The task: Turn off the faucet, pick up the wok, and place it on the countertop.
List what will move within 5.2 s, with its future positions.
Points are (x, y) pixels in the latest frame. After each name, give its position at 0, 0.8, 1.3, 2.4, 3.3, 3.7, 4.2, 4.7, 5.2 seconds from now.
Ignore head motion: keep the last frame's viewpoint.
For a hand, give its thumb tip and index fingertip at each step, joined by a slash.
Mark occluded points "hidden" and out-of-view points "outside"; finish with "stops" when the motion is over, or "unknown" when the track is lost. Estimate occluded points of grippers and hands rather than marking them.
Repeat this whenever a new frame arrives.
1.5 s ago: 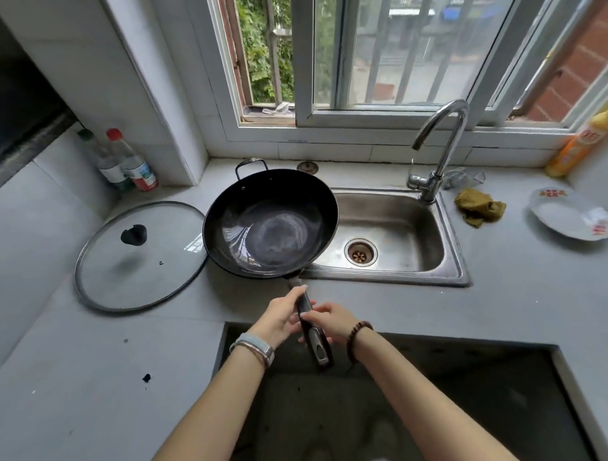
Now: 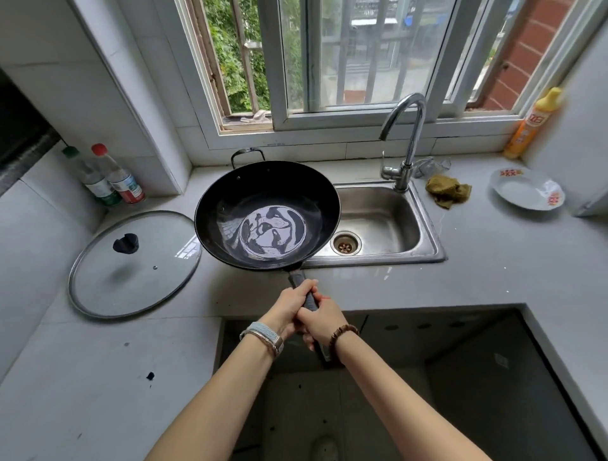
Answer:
black wok with long handle: (268, 216) (412, 309) outside hidden hidden hidden hidden hidden hidden
left hand: (318, 285)/(313, 292) (457, 418)/(457, 438) outside unknown
right hand: (296, 311)/(301, 305) (426, 458)/(432, 446) outside unknown

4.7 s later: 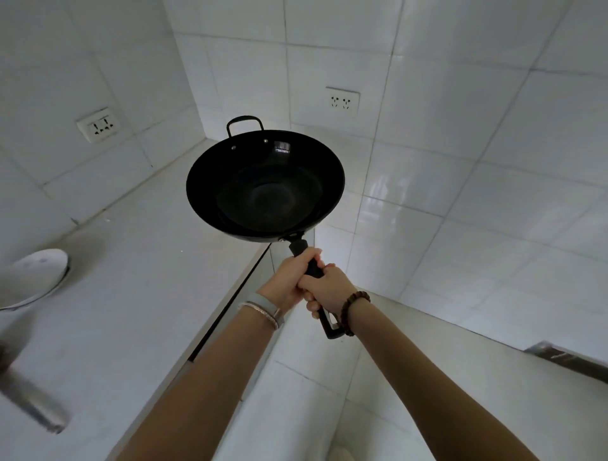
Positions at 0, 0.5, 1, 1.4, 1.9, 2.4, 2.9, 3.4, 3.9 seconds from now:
black wok with long handle: (265, 185) (258, 145) (234, 122) (221, 128) (204, 139) (201, 143) (204, 148) stops
left hand: (322, 254)/(318, 264) (309, 198)/(307, 201) (280, 159)/(281, 161) (267, 156)/(270, 155) (253, 157)/(254, 159) (251, 164)/(254, 162) (254, 167)/(256, 166) (252, 168)/(255, 170) (254, 179)/(253, 183)
right hand: (300, 284)/(304, 283) (298, 215)/(301, 212) (274, 173)/(276, 173) (267, 167)/(268, 167) (253, 174)/(254, 174) (252, 176)/(253, 177) (256, 181)/(256, 183) (251, 182)/(253, 187) (256, 186)/(256, 193)

